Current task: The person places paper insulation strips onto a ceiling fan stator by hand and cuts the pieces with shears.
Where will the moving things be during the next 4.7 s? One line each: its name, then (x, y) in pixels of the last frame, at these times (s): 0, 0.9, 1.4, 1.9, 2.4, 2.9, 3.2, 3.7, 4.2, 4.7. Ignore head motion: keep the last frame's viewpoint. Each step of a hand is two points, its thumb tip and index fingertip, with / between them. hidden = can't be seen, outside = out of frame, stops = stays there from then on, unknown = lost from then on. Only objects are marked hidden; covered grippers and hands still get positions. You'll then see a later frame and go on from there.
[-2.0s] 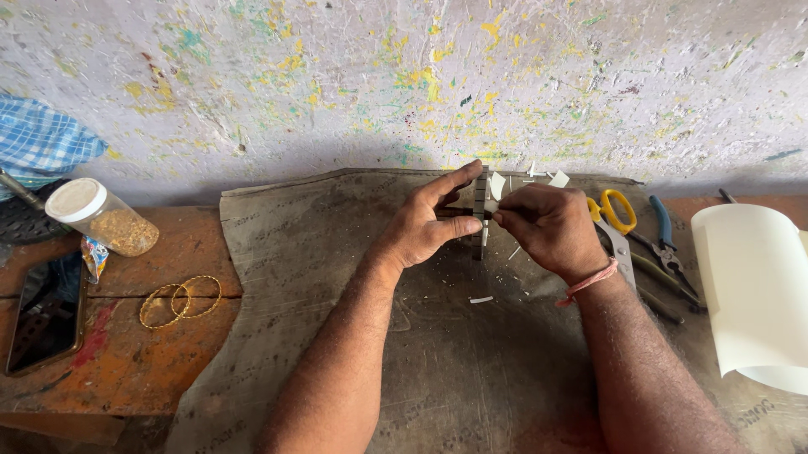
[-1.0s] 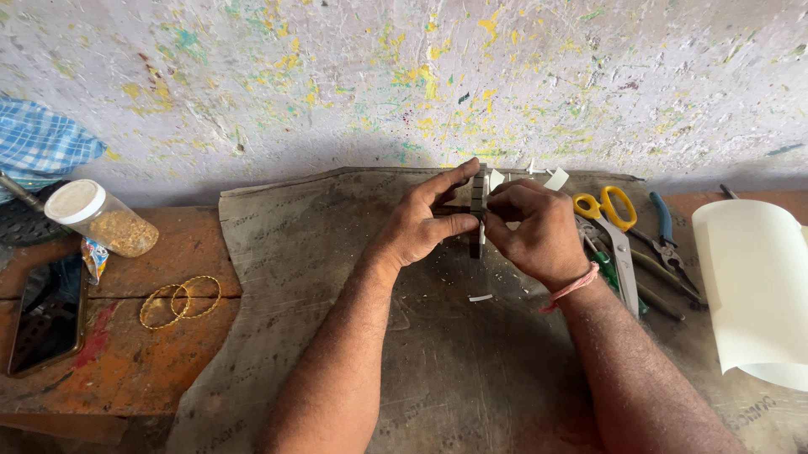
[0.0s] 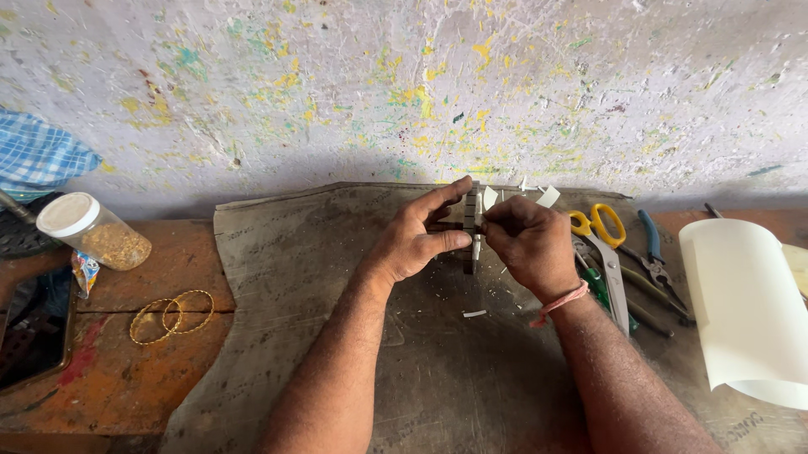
right hand: (488, 227)/(490, 218) (484, 234)/(488, 226) (484, 234)/(486, 230) (483, 231)/(491, 213) (482, 230)/(484, 222) (486, 231)/(483, 225) (482, 231)/(482, 224) (489, 229)/(488, 225) (485, 228)/(488, 227) (509, 205)/(509, 194)

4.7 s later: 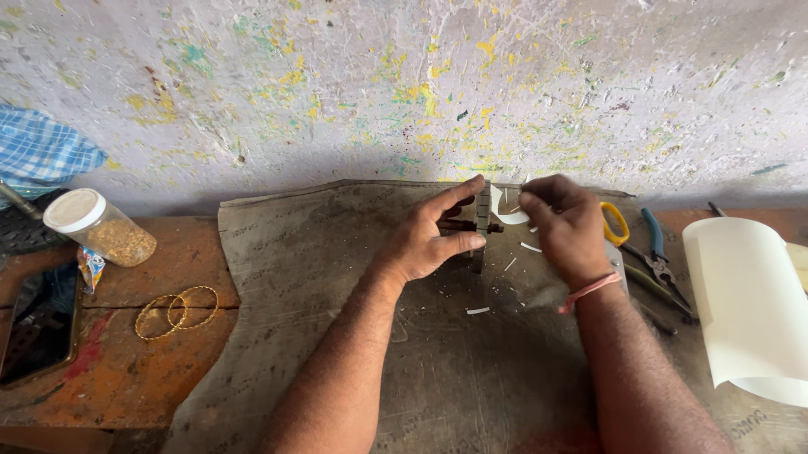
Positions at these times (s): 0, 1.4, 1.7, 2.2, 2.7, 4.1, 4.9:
round slotted metal fan stator: (481, 226) (497, 226) (503, 224) (500, 225) (467, 217) (485, 225) (465, 223)
left hand: (485, 245)/(481, 184) (491, 251)/(480, 224) (490, 248)/(477, 223) (475, 231)/(475, 208) (437, 205)/(442, 197) (453, 217)/(453, 215) (458, 203)/(429, 199)
right hand: (514, 202)/(514, 191) (502, 225)/(499, 185) (500, 224)/(498, 184) (496, 214)/(494, 173) (466, 228)/(464, 193) (492, 235)/(479, 204) (477, 240)/(472, 199)

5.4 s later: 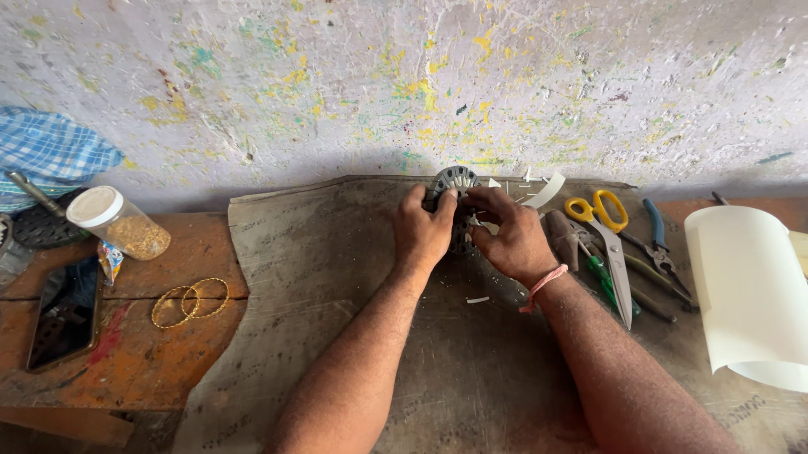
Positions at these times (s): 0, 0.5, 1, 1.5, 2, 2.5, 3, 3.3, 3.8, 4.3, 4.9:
round slotted metal fan stator: (457, 209) (463, 210) (462, 204) (464, 204) (472, 205) (404, 234) stops
long curled white insulation strip: (542, 197) (542, 197) (542, 197) (542, 197) (544, 185) (480, 162) (469, 167) (460, 161) (484, 175) (528, 214) (478, 162)
yellow-handled shears: (611, 238) (611, 238) (611, 238) (611, 238) (611, 238) (617, 242) (622, 244) (676, 188) (625, 280) (643, 286) (657, 259)
left hand: (452, 192)/(441, 203) (462, 198)/(440, 205) (456, 213)/(431, 211) (460, 198)/(437, 218) (461, 199)/(459, 165) (473, 201)/(465, 200) (475, 209)/(466, 205) (476, 208)/(468, 203) (487, 216)/(480, 208) (501, 227)/(507, 220) (461, 192)/(465, 182)
right hand: (477, 232)/(471, 191) (489, 212)/(491, 180) (527, 190)/(526, 179) (498, 226)/(492, 211) (497, 204)/(494, 192) (563, 162)/(587, 139) (599, 191)/(629, 167) (701, 94)/(698, 88) (622, 358)/(627, 352) (611, 301)/(651, 307) (629, 304)/(663, 257)

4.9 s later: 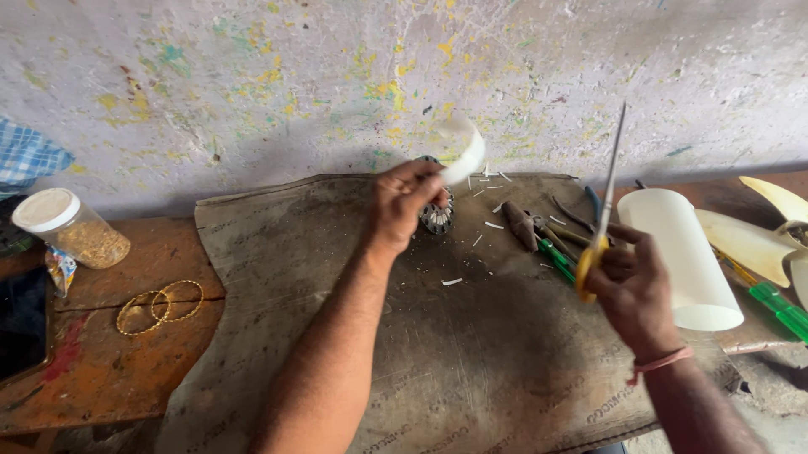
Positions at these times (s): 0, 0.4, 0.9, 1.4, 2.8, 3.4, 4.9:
long curled white insulation strip: (471, 144) (447, 130) (497, 136) (488, 120) (496, 142) (494, 143) (511, 149)
yellow-handled shears: (600, 230) (512, 238) (508, 244) (502, 243) (502, 240) (502, 241) (496, 245)
left hand: (440, 181)/(443, 172) (410, 163)/(410, 156) (464, 148)/(466, 144) (453, 148)/(448, 134) (470, 161)/(465, 146) (470, 162)/(465, 146) (460, 165)/(457, 162)
right hand: (580, 270)/(602, 231) (524, 299)/(512, 249) (524, 304)/(509, 255) (519, 302)/(507, 252) (514, 300)/(505, 249) (513, 299)/(503, 250) (513, 306)/(501, 258)

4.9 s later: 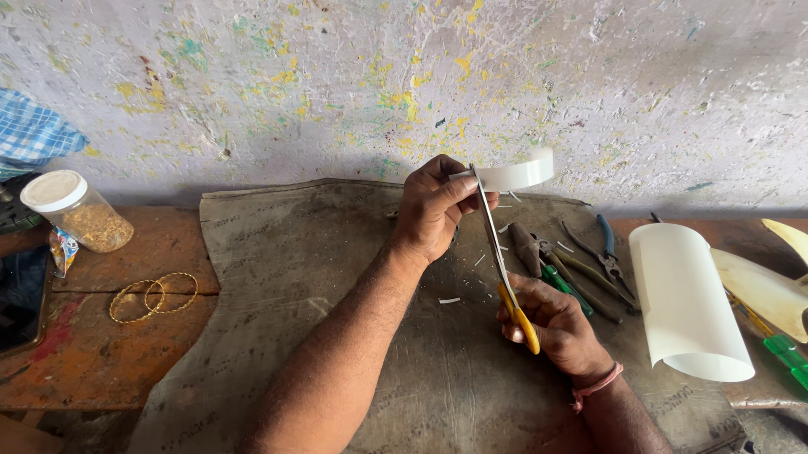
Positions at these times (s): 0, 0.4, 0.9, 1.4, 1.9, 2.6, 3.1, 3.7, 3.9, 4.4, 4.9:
long curled white insulation strip: (520, 173) (506, 206) (506, 206) (440, 132) (508, 161) (494, 172) (498, 173) (499, 168) (502, 163) (508, 170) (523, 169)
yellow-handled shears: (500, 266) (548, 255) (568, 250) (517, 261) (510, 264) stops
small white insulation square: hidden (475, 188) (474, 233) (474, 269) stops
left hand: (469, 181)/(466, 177) (494, 197)/(488, 197) (483, 248)/(503, 246) (413, 140)/(401, 120) (475, 174)/(472, 158) (475, 179)/(472, 167) (475, 181)/(473, 170) (475, 179)/(472, 167) (474, 179)/(471, 167) (472, 182)/(470, 180) (469, 181)/(466, 180)
right hand: (512, 331)/(504, 279) (537, 308)/(537, 259) (546, 295)/(561, 249) (525, 328)/(520, 270) (519, 327)/(512, 271) (515, 322)/(511, 270) (515, 324)/(510, 271) (515, 323)/(510, 271) (514, 323)/(508, 271) stops

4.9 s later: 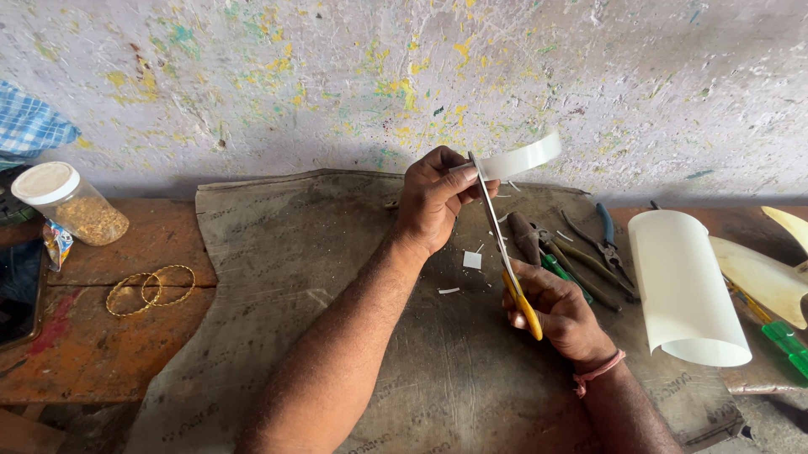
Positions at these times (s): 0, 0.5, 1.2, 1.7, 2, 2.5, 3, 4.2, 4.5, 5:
long curled white insulation strip: (524, 156) (527, 158) (481, 205) (453, 163) (432, 130) (491, 146) (529, 281) (473, 129) (481, 130) (462, 127)
yellow-handled shears: (504, 255) (503, 258) (544, 244) (534, 247) (512, 255) (513, 256) (600, 245) (531, 256) (518, 262) (512, 259)
left hand: (469, 171)/(466, 170) (466, 169)/(463, 165) (483, 251)/(488, 250) (497, 200)/(494, 194) (422, 137)/(415, 120) (463, 161)/(463, 142) (517, 288)/(513, 276) (449, 150)/(441, 145) (454, 149)/(450, 130) (446, 147)/(442, 131)
right hand: (512, 319)/(503, 264) (514, 321)/(504, 267) (534, 290)/(540, 248) (531, 299)/(532, 253) (526, 315)/(517, 265) (525, 318)/(516, 263) (552, 282)/(574, 243) (529, 327)/(519, 257) (513, 333)/(509, 261) (510, 332)/(505, 262)

